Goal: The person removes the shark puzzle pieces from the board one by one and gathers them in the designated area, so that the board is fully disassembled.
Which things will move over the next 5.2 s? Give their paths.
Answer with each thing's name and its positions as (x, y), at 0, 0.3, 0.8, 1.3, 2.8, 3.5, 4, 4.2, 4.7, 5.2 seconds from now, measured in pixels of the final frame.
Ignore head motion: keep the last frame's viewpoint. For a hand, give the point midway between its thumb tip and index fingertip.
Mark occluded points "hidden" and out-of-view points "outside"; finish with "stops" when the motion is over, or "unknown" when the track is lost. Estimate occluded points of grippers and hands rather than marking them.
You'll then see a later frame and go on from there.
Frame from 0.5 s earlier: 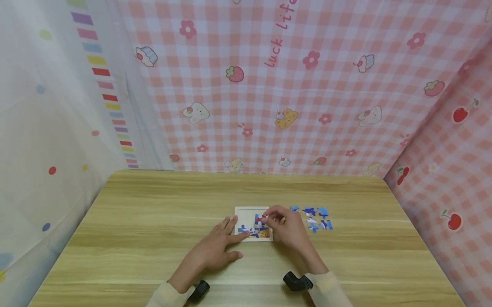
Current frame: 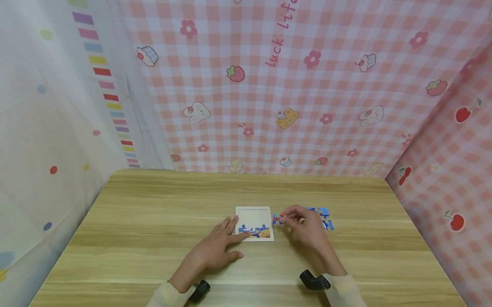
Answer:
red and blue puzzle piece: (278, 220) (288, 221) (298, 223) stops
orange and blue corner puzzle piece: (264, 232) (264, 232) (264, 232) (264, 232) (264, 233) (264, 234) (264, 233) (264, 233) (274, 228) (298, 227)
right hand: (279, 214) (290, 215) (298, 219) (298, 220) (264, 229) (264, 229) (265, 230) (264, 230) (273, 223) (297, 222)

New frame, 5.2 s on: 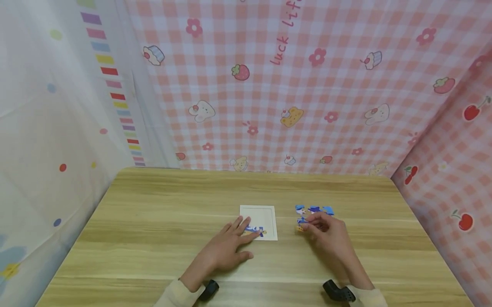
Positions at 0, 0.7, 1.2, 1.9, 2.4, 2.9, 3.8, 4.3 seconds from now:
orange and blue corner puzzle piece: (302, 225) (331, 235) (337, 239) stops
blue, white and yellow edge puzzle piece: (259, 231) (259, 231) (259, 231) (259, 231) (259, 231) (258, 231) (258, 231) (275, 230)
right hand: (301, 221) (327, 227) (334, 233) (310, 226) (276, 224) (258, 228) (260, 228) (276, 227)

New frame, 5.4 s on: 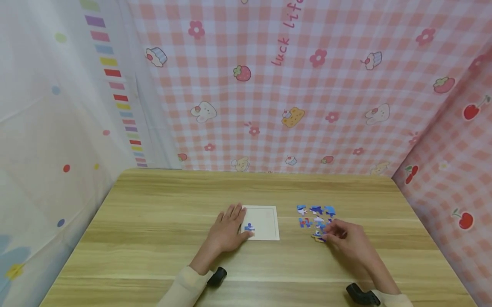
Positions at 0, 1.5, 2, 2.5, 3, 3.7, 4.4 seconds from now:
blue and sandy corner puzzle piece: (249, 229) (249, 229) (249, 229) (249, 230) (250, 229) (265, 227) (295, 231)
right hand: (318, 232) (276, 221) (254, 225) (251, 227) (250, 226) (264, 225) (293, 227)

